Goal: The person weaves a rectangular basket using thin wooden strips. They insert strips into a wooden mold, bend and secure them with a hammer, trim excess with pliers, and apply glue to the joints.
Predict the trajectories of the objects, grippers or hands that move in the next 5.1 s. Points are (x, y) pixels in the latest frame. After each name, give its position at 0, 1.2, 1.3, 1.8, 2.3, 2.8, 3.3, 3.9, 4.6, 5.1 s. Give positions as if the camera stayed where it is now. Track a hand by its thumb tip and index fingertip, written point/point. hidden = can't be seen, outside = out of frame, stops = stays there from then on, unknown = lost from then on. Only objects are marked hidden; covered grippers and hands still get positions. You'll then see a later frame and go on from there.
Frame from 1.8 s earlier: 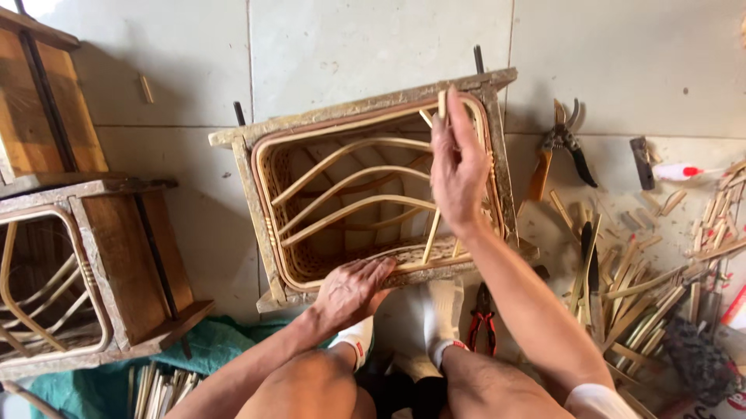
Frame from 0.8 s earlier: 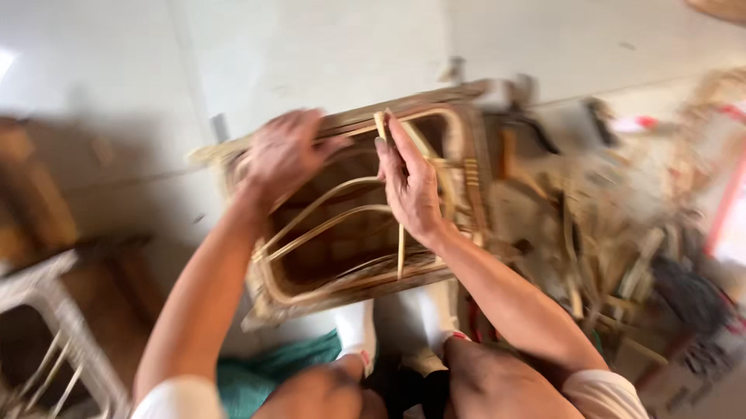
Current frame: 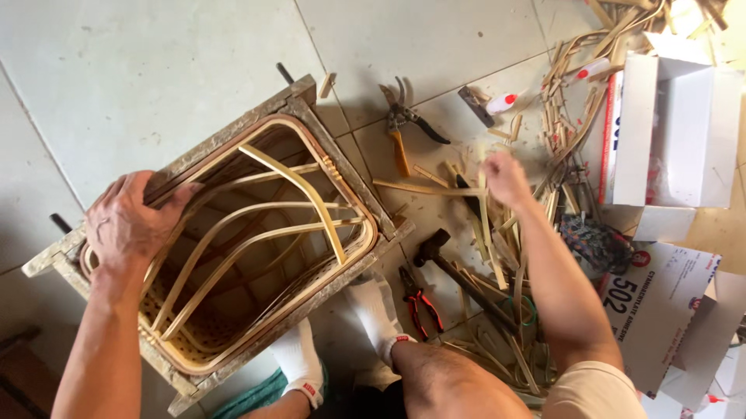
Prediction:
rectangular wooden mold with woven basket: (233, 244) (221, 253) (217, 253) (222, 243) (220, 247) (201, 248) (227, 243) (220, 252) (234, 242) (238, 239)
thin bamboo strip: (434, 190) (462, 188) (455, 180) (499, 108) (248, 225) (255, 217) (270, 222) (260, 218) stops
thin bamboo strip: hidden hidden hidden hidden hidden hidden hidden hidden (445, 194) (235, 235)
left hand: (193, 189)/(160, 198) (295, 345)/(275, 306) (295, 343)/(273, 305) (291, 333)/(267, 299) (281, 336)/(264, 311) (196, 275)/(191, 251) (196, 177)/(183, 143) (203, 202)/(200, 162) (261, 352)/(241, 323) (270, 350)/(248, 323)
right hand: (482, 169)/(482, 170) (494, 200)/(495, 193) (489, 191)/(490, 185) (500, 89)/(500, 67) (214, 196)/(194, 162) (223, 192)/(210, 162) (225, 193)/(215, 169) (282, 221)/(269, 191) (457, 188)/(454, 197) (208, 200)/(204, 148)

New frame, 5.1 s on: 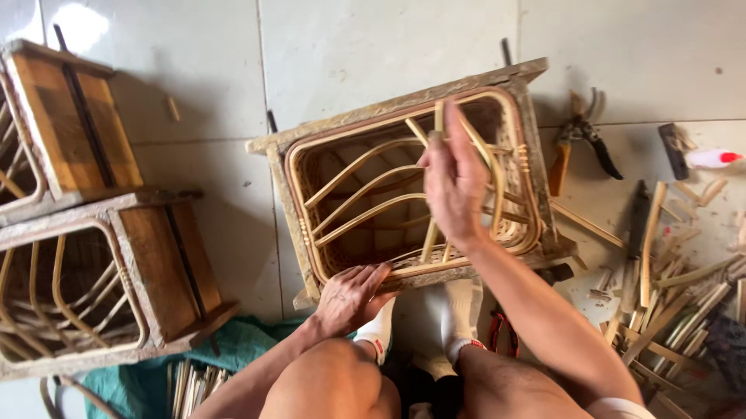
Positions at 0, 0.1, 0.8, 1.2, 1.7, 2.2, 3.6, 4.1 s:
rectangular wooden mold with woven basket: (410, 190) (410, 190) (419, 188) (412, 194) (407, 186) (412, 175) (418, 160) (429, 160)
thin bamboo strip: (437, 184) (418, 192) (414, 193) (410, 207) (418, 177) stops
thin bamboo strip: (585, 223) (585, 223) (585, 223) (585, 223) (571, 215) hidden (380, 179) (379, 182)
left hand: (393, 297)/(387, 265) (391, 296)/(386, 265) (368, 128)/(372, 100) (341, 139)/(384, 121) (353, 283)/(349, 248) (356, 286)/(349, 258) (350, 255)/(343, 219) (337, 126)/(322, 93)
right hand: (440, 144)/(457, 98) (419, 140)/(425, 105) (393, 144)/(389, 117) (387, 164)/(386, 144) (560, 211)/(572, 205) (588, 195)/(590, 191) (368, 124)/(379, 90) (368, 119)/(378, 89)

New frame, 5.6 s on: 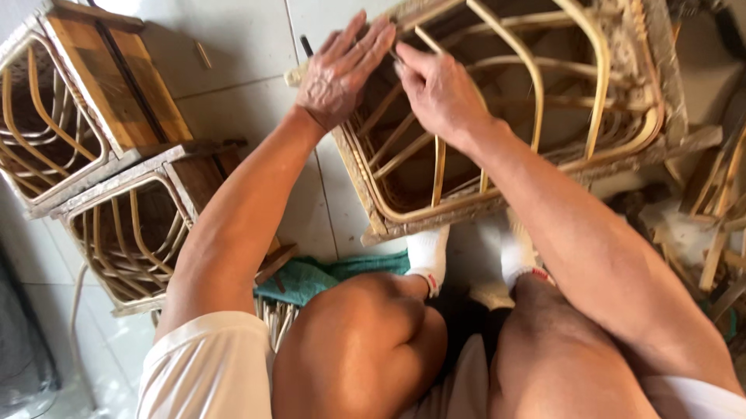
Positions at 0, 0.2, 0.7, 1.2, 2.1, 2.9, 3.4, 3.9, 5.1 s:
rectangular wooden mold with woven basket: (495, 93) (502, 101) (491, 120) (480, 108) (477, 87) (489, 85) (486, 98) (487, 105) (489, 115)
dark metal hammer: (645, 253) (645, 253) (645, 253) (652, 254) (545, 215) (371, 174) (350, 126) (414, 26) outside
left hand: (355, 69)/(390, 31) (354, 68)/(392, 29) (411, 219)/(416, 188) (412, 259)/(421, 224) (359, 198)/(347, 170) (315, 174)/(335, 156) (331, 178)/(335, 159) (376, 120)/(329, 102) outside/(391, 23)
right hand: (398, 72)/(397, 51) (403, 75)/(399, 52) outside (641, 257)/(661, 244) (539, 232)/(527, 199) (380, 185)/(367, 162) (352, 123)/(355, 114) (414, 37)/(415, 40) outside

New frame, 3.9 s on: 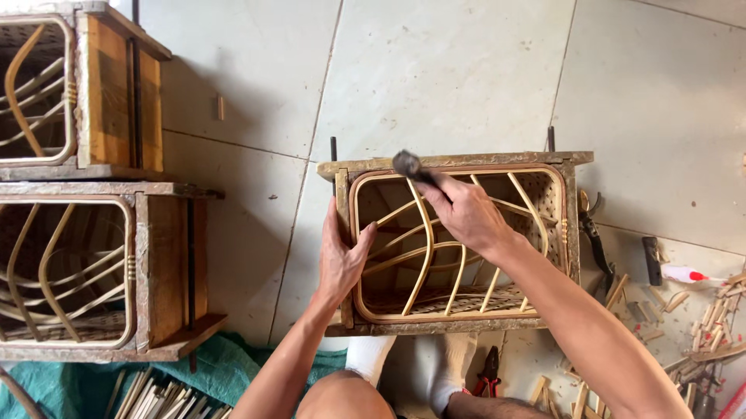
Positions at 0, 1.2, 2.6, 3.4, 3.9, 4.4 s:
rectangular wooden mold with woven basket: (457, 244) (454, 246) (440, 253) (449, 223) (446, 233) (441, 238)
dark metal hammer: (431, 183) (609, 192) (542, 367) (430, 348) (373, 330) (545, 365)
left hand: (372, 227)/(333, 197) (418, 130)/(395, 157) (393, 367)/(407, 329) (325, 280)/(329, 262) (304, 280)/(327, 268) (349, 292)/(338, 274)
right hand: (428, 188)/(423, 186) (599, 184)/(581, 192) (544, 382)/(547, 364) (434, 367)/(425, 329) (377, 354)/(368, 320) (540, 381)/(550, 360)

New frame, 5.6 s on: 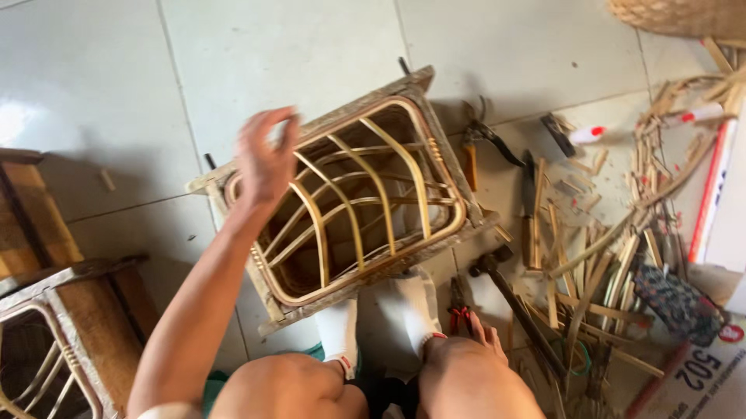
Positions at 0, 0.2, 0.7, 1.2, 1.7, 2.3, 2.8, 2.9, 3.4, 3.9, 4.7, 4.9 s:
rectangular wooden mold with woven basket: (346, 200) (346, 200) (342, 210) (348, 209) (347, 210) (354, 208) (342, 182) (342, 182) (343, 191) (341, 197) (306, 180) (297, 183)
red-handled pliers: (463, 312) (473, 321) (459, 191) (421, 137) (417, 128) (447, 133) (380, 202) (325, 244) (265, 296) (273, 292) (440, 132) (365, 140)
left hand: (295, 126)/(293, 121) (366, 110)/(364, 102) (394, 117)/(398, 103) (399, 118)/(393, 109) (398, 115)/(396, 100) (392, 117)/(398, 89) (233, 299)/(236, 306) (277, 325)/(279, 342) (291, 304)/(304, 326) (289, 303)/(303, 312) (239, 261)/(244, 273) (256, 254)/(258, 278)
right hand: (456, 332)/(468, 304) (469, 310)/(482, 282) (468, 228)/(457, 213) (437, 163)/(426, 160) (439, 156)/(449, 169) (452, 152)/(455, 169) (419, 227)/(404, 208) (382, 252)/(366, 237) (320, 290)/(318, 277) (324, 295)/(326, 280) (454, 172)/(450, 155) (400, 178)/(389, 160)

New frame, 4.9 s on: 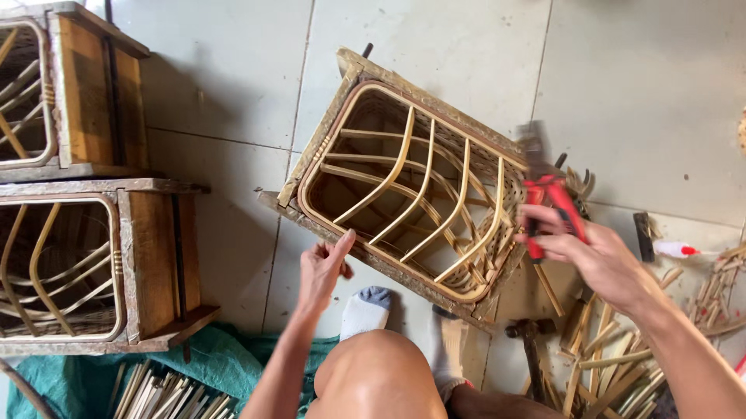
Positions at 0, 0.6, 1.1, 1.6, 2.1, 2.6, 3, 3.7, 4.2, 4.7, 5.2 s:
rectangular wooden mold with woven basket: (414, 192) (432, 205) (431, 202) (419, 198) (415, 200) (427, 151) (415, 129) (418, 133) (402, 138) (481, 153) (419, 143)
dark metal hammer: (534, 358) (534, 358) (534, 358) (534, 358) (534, 358) (534, 358) (534, 358) (534, 358) (534, 358) (534, 358) (571, 340)
red-handled pliers: (545, 192) (360, 100) (321, 83) (449, 176) (738, 407) (660, 256) (609, 350) (516, 379) (539, 385) stops
left hand: (349, 238)/(338, 261) (366, 120)/(362, 105) (365, 122)/(361, 106) (290, 176)/(287, 183) (337, 234)/(321, 220) (379, 216)/(353, 185) (337, 190)/(336, 169) (337, 228)/(321, 198) (316, 231)/(303, 214) (417, 263)/(422, 235) (373, 272)/(398, 252)
right hand: (542, 236)/(525, 212) (414, 156)/(412, 156) (414, 160)/(431, 167) (535, 243)/(532, 229) (589, 349)/(581, 336) (558, 207)/(555, 218) (506, 254)/(508, 248) (494, 310)/(504, 299) (486, 316)/(505, 300) (493, 331)/(509, 319) (558, 344)/(552, 339)

